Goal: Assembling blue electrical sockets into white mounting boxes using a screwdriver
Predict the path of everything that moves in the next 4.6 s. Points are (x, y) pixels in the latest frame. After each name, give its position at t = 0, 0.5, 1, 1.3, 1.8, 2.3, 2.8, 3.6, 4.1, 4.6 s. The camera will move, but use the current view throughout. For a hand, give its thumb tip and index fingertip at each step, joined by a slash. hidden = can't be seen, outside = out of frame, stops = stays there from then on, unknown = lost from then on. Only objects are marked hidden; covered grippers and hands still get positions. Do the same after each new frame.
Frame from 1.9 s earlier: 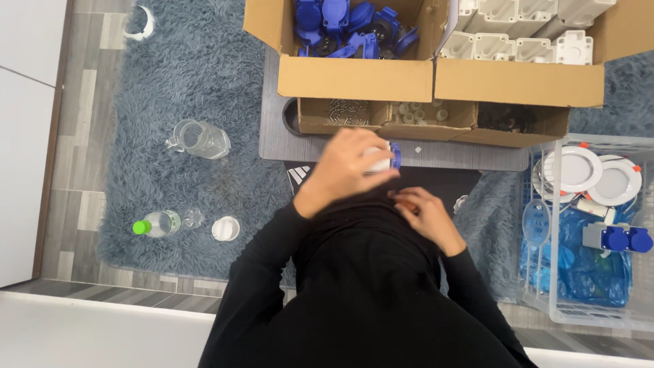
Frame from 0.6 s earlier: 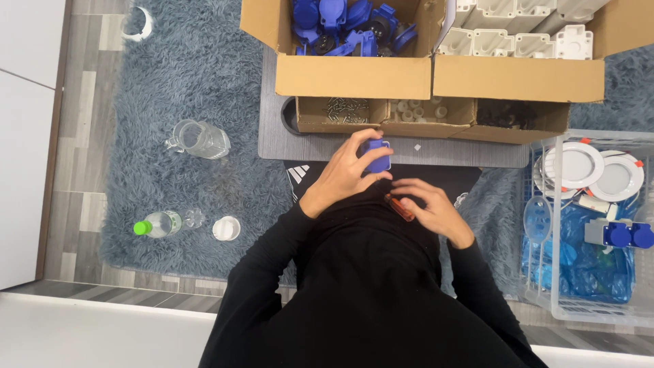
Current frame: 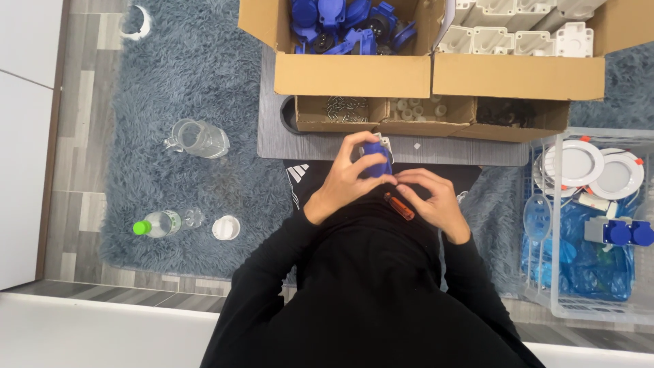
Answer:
blue socket with black terminal block: (376, 160) (394, 186) (396, 191) (388, 181) (368, 174) (360, 162) (351, 147) (350, 150) (354, 152) (346, 155)
orange-handled screwdriver: (395, 203) (395, 203) (395, 203) (395, 203) (395, 203) (395, 201) (408, 198) (416, 169) (420, 172) (416, 185)
thin black gasket: hidden (400, 187) (402, 189) (421, 182) (517, 119) hidden hidden hidden hidden hidden
left hand: (395, 182)/(387, 158) (410, 203)/(399, 189) (409, 209)/(399, 193) (404, 197)/(392, 182) (386, 192)/(365, 172) (371, 173)/(357, 156) (339, 146)/(343, 136) (344, 138)/(355, 137) (350, 137)/(361, 141) (350, 148)/(359, 148)
right hand: (397, 188)/(395, 181) (410, 178)/(407, 167) (411, 178)/(406, 179) (440, 170)/(437, 171) (541, 127)/(538, 123) (392, 208)/(398, 193) (414, 208)/(406, 197) (451, 186)/(460, 176) (450, 190)/(457, 183) (446, 197)/(437, 185)

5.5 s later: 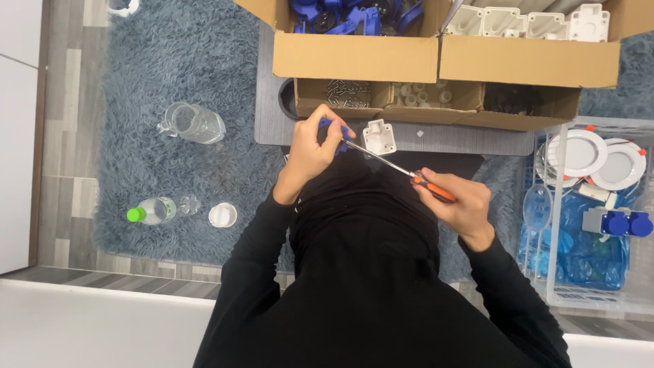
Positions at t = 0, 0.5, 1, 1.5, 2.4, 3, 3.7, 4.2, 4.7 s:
left hand: (340, 122)/(345, 129) (346, 129)/(352, 134) (351, 129)/(355, 135) (348, 126)/(354, 133) (347, 114)/(357, 124) (347, 116)/(354, 127) (344, 110)/(353, 120) (350, 116)/(357, 128) (341, 125)/(348, 134)
right hand: (413, 186)/(420, 172) (418, 193)/(419, 179) (419, 190)/(416, 182) (420, 190)/(424, 177) (424, 186)/(430, 175) (418, 188)/(424, 176) (424, 188)/(430, 180) (424, 187)/(430, 179) (412, 197)/(418, 188)

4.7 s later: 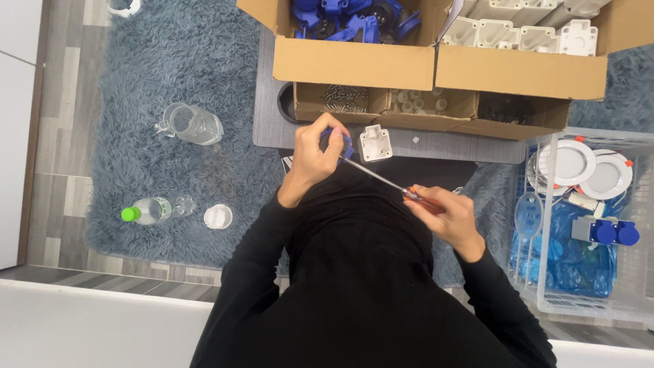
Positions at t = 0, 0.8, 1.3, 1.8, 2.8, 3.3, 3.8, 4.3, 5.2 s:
blue socket with black terminal block: (338, 144) (345, 153) (377, 175) (389, 187) (387, 186) (386, 179) (385, 176) (390, 177) (390, 176)
orange-handled screwdriver: (403, 189) (390, 185) (385, 203) stops
left hand: (339, 129)/(346, 138) (364, 167)/(357, 135) (367, 160)/(391, 155) (378, 168)/(396, 175) (377, 172)/(399, 160) (397, 200)/(398, 157) (385, 178)/(394, 158) (394, 197)/(396, 151) (390, 185)/(396, 160)
right hand: (407, 201)/(413, 192) (390, 198)/(391, 186) (372, 204)/(396, 166) (384, 203)/(388, 174) (375, 202)/(391, 170) (403, 184)/(410, 157) (393, 188)/(402, 168) (402, 183)/(407, 162) (395, 189)/(406, 161)

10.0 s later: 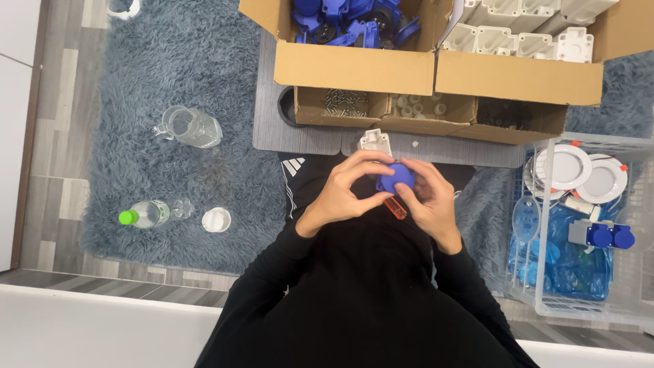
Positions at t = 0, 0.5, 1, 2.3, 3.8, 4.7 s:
blue socket with black terminal block: (394, 179) (394, 178) (392, 177) (314, 18) stops
white mounting box: (375, 143) (375, 143) (375, 143) (378, 150) (378, 175) (380, 178)
left hand: (394, 196)/(394, 171) (392, 192)/(395, 165) (392, 194)/(393, 163) (343, 101)/(342, 95) (377, 194)/(375, 154) (378, 195)/(378, 158)
right hand: (398, 185)/(404, 161) (399, 187)/(405, 163) (396, 192)/(404, 167) (382, 167)/(385, 156) (384, 196)/(391, 155) (391, 192)/(396, 153)

